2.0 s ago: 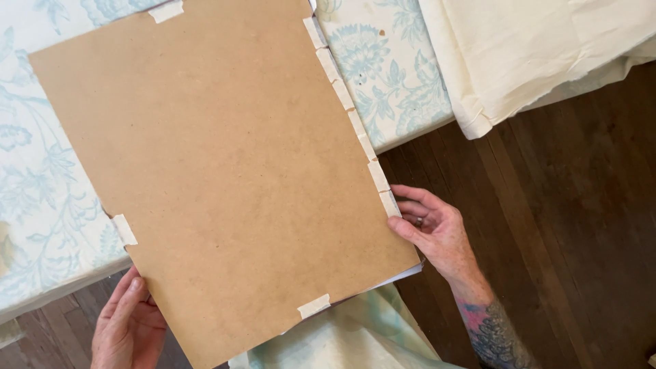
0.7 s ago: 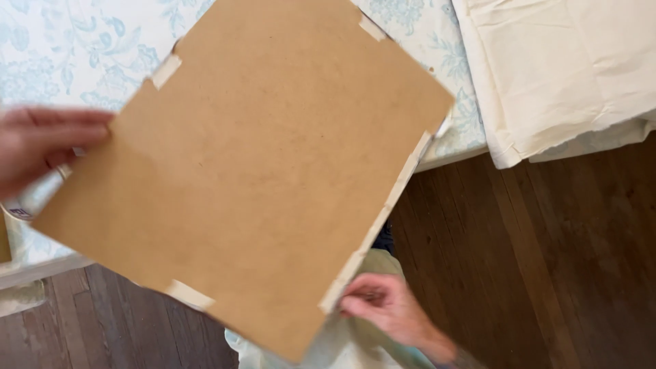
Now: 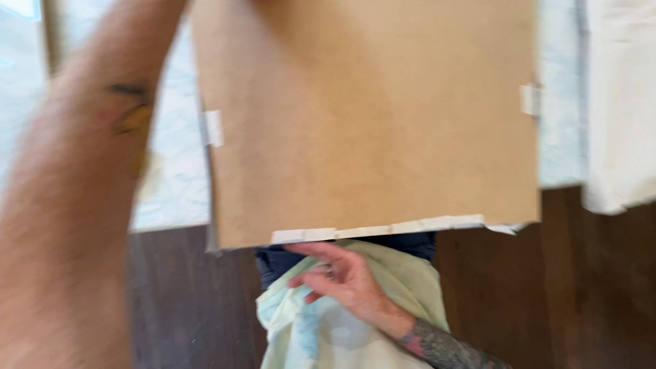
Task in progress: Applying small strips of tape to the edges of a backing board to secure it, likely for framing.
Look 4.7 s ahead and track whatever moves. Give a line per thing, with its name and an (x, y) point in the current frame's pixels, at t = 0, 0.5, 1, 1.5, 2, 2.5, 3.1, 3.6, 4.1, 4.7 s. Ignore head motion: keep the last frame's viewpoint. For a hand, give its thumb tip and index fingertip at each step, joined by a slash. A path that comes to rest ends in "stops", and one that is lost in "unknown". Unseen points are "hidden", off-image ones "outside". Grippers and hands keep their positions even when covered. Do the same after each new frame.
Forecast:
brown backing board with taped edges: (340, 125) (365, 119) (352, 128) (342, 131) (370, 140) (376, 131) (359, 105) (316, 106) (322, 95) (337, 63)
right hand: (304, 278)/(292, 248) (479, 55)/outside outside outside outside outside outside unknown

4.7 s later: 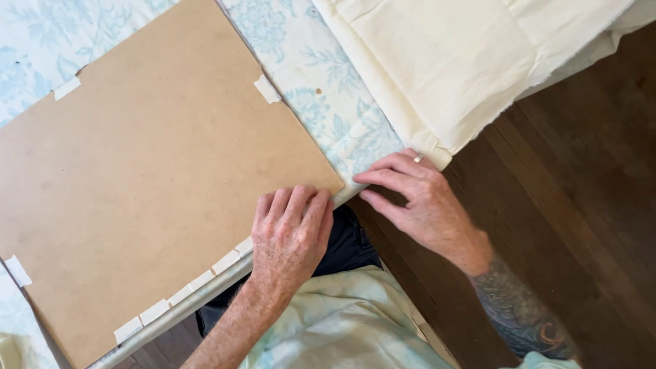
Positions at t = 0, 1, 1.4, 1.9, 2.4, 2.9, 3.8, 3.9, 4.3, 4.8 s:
left hand: (328, 197)/(324, 199) (322, 206)/(321, 212) (321, 209)/(318, 214) (319, 210)/(316, 213) (322, 213)/(318, 215) (316, 220)/(306, 218) (325, 226)/(323, 226) (326, 226)/(325, 224) (324, 210)/(327, 210) (324, 204)/(328, 206)
right hand: (364, 196)/(358, 175) (346, 218)/(331, 183) (338, 218)/(330, 177) (327, 202)/(322, 200) (331, 208)/(325, 203) (334, 208)/(325, 189) (334, 191)/(309, 197) (326, 195)/(317, 190) (328, 182)/(324, 171) (347, 181)/(333, 167)

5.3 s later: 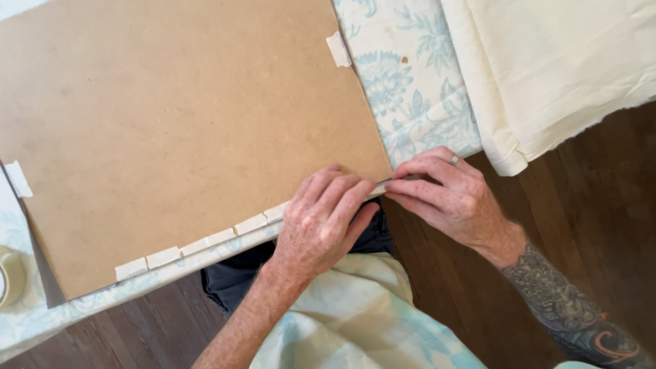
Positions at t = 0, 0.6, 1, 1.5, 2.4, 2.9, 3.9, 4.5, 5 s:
left hand: (373, 195)/(372, 183) (361, 194)/(359, 197) (352, 208)/(358, 209) (309, 206)/(298, 200) (298, 209)/(285, 204) (301, 209)/(287, 204) (298, 213)/(286, 203) (274, 224)/(260, 205) (270, 223)/(260, 209)
right hand: (389, 191)/(387, 184) (395, 187)/(391, 190) (391, 186)/(391, 190) (365, 197)/(365, 184) (331, 188)/(332, 190) (329, 192)/(331, 192) (331, 203)/(331, 201) (311, 202)/(313, 200) (311, 207)/(305, 195)

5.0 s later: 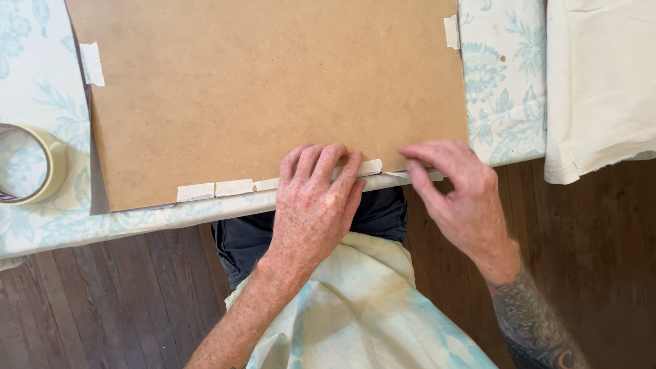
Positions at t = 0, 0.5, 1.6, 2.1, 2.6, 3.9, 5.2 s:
left hand: (359, 173)/(357, 157) (353, 179)/(340, 153) (319, 189)/(308, 140) (318, 187)/(304, 142) (317, 189)/(303, 140) (319, 180)/(313, 153) (319, 182)/(309, 150)
right hand: (405, 166)/(401, 154) (382, 162)/(383, 162) (382, 152)/(383, 162) (377, 164)/(385, 150) (380, 161)/(386, 164) (354, 166)/(351, 161) (348, 164)/(348, 163)

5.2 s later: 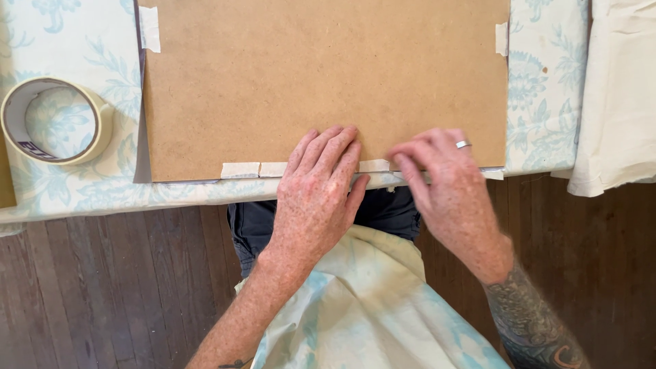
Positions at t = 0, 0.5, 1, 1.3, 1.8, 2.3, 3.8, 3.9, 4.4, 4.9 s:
left hand: (363, 175)/(358, 142) (361, 175)/(359, 143) (342, 194)/(353, 135) (313, 188)/(315, 138) (368, 176)/(375, 171) (396, 190)/(396, 150) (490, 161)/(508, 153) (490, 164)/(511, 154) (487, 168)/(507, 151) (446, 199)/(472, 137)
right hand: (396, 159)/(394, 158) (387, 158)/(391, 162) (384, 175)/(390, 168) (373, 173)/(374, 164) (382, 187)/(381, 179) (506, 143)/(502, 115) (523, 169)/(521, 168) (525, 168)/(522, 170) (514, 174)/(522, 173) (498, 178)/(514, 168)

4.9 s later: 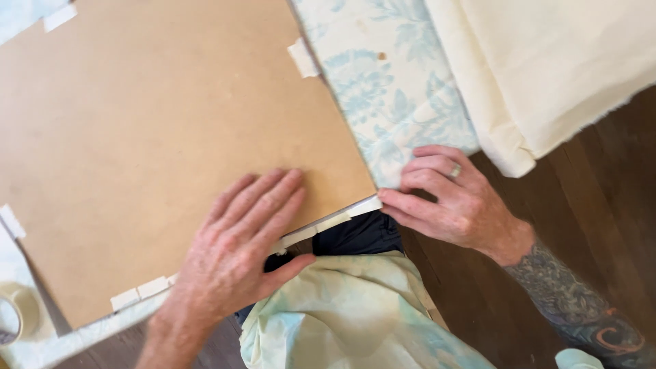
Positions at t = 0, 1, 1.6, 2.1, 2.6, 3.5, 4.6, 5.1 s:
left hand: (319, 255)/(307, 186) (313, 226)/(316, 198) (313, 236)/(312, 194) (306, 244)/(287, 190) (313, 235)/(305, 199) (297, 187)/(310, 171) (247, 280)/(215, 246) (224, 266)/(212, 258)
right hand: (379, 202)/(384, 192) (380, 199)/(385, 189) (384, 195)/(386, 190) (384, 193)/(384, 187) (383, 200)/(384, 190) outside (270, 96)/(246, 85) (330, 251)/(326, 223)

